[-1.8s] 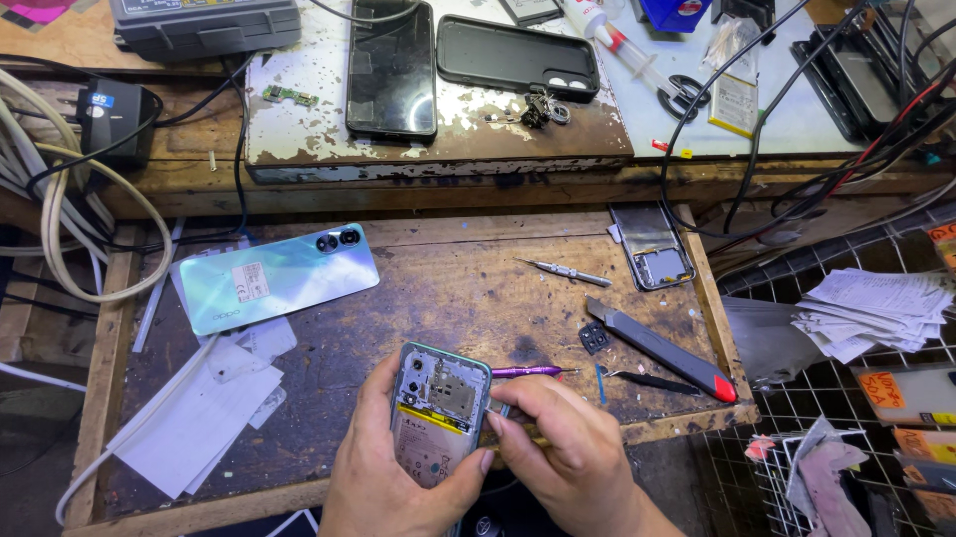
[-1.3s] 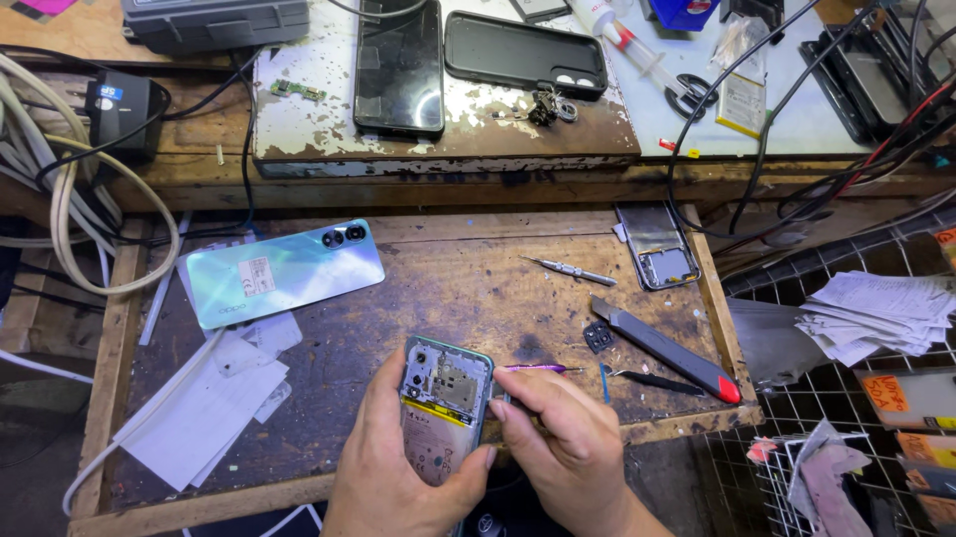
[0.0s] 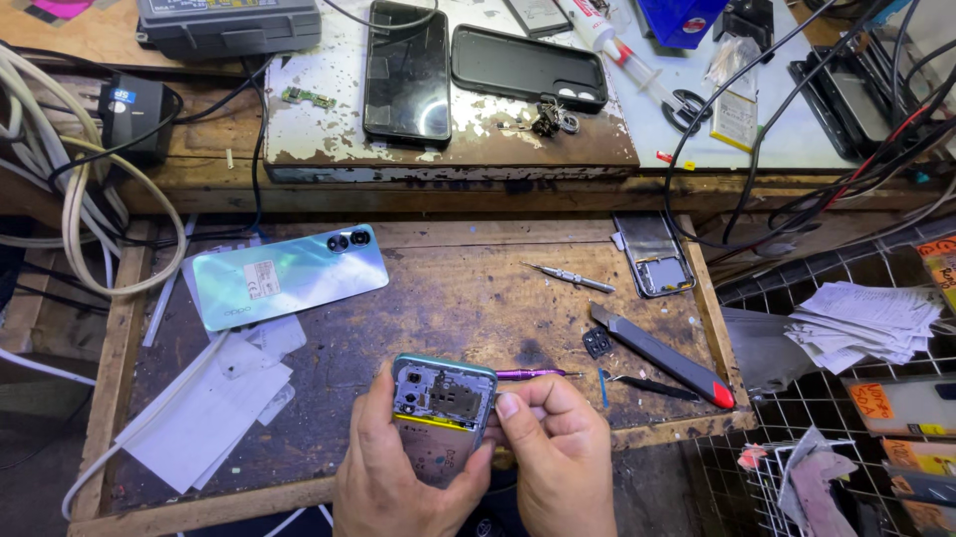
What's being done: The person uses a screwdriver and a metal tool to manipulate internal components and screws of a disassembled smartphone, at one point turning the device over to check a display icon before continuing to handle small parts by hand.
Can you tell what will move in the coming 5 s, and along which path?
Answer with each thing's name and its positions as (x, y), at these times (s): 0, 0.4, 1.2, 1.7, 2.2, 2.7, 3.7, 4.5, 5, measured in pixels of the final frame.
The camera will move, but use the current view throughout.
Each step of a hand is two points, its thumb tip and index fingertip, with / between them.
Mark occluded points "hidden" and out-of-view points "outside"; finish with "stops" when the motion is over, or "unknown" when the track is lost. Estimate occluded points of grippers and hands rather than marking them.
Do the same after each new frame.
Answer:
opened smartphone with exposed internals: (439, 418) (438, 419) (435, 414) (436, 411) (439, 406) (433, 399) (437, 399) stops
left hand: (481, 451)/(379, 364) (483, 449)/(379, 367) (474, 463)/(382, 352) (472, 460)/(379, 352) (478, 448)/(399, 343) (469, 442)/(406, 335) (475, 438)/(379, 336) (476, 437)/(386, 333) (475, 436)/(387, 334)
right hand: (510, 400)/(503, 398) (506, 403)/(499, 400) (500, 406)/(493, 408) (502, 400)/(492, 404) (500, 392)/(490, 373) (481, 386)/(484, 366) (494, 375)/(492, 382) (504, 376)/(498, 384) (498, 381)/(496, 392)

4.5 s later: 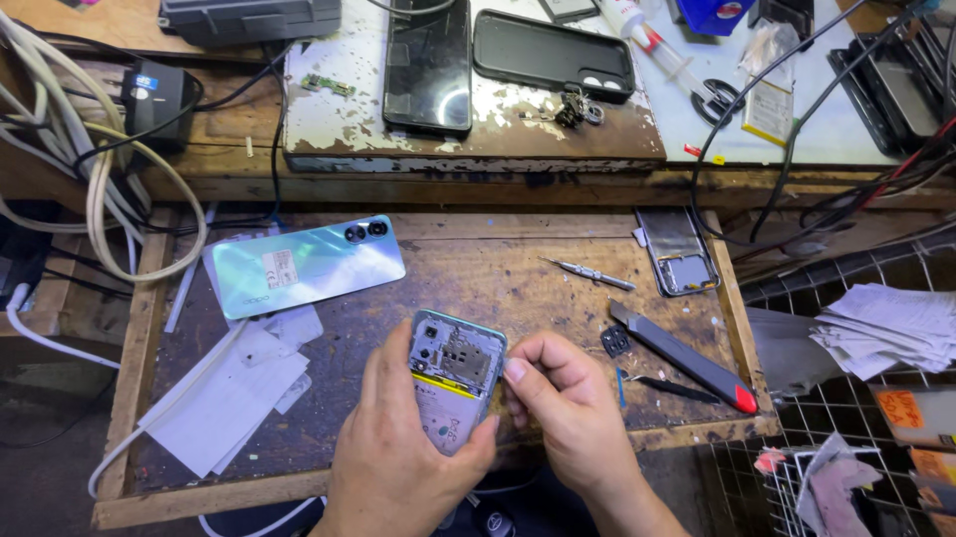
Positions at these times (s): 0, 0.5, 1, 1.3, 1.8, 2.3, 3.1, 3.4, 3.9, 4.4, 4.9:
left hand: (488, 426)/(402, 321) (488, 426)/(403, 322) (487, 424)/(405, 321) (489, 428)/(405, 318) (487, 422)/(410, 316) (482, 419)/(401, 308) (485, 447)/(418, 326) (482, 447)/(427, 336) (481, 431)/(410, 318) stops
right hand: (518, 368)/(512, 375) (512, 372)/(509, 383) (510, 371)/(505, 380) (512, 366)/(509, 378) (510, 363)/(509, 378) (511, 362)/(503, 373) (511, 380)/(490, 373) (503, 374)/(477, 335) (505, 373)/(500, 392) stops

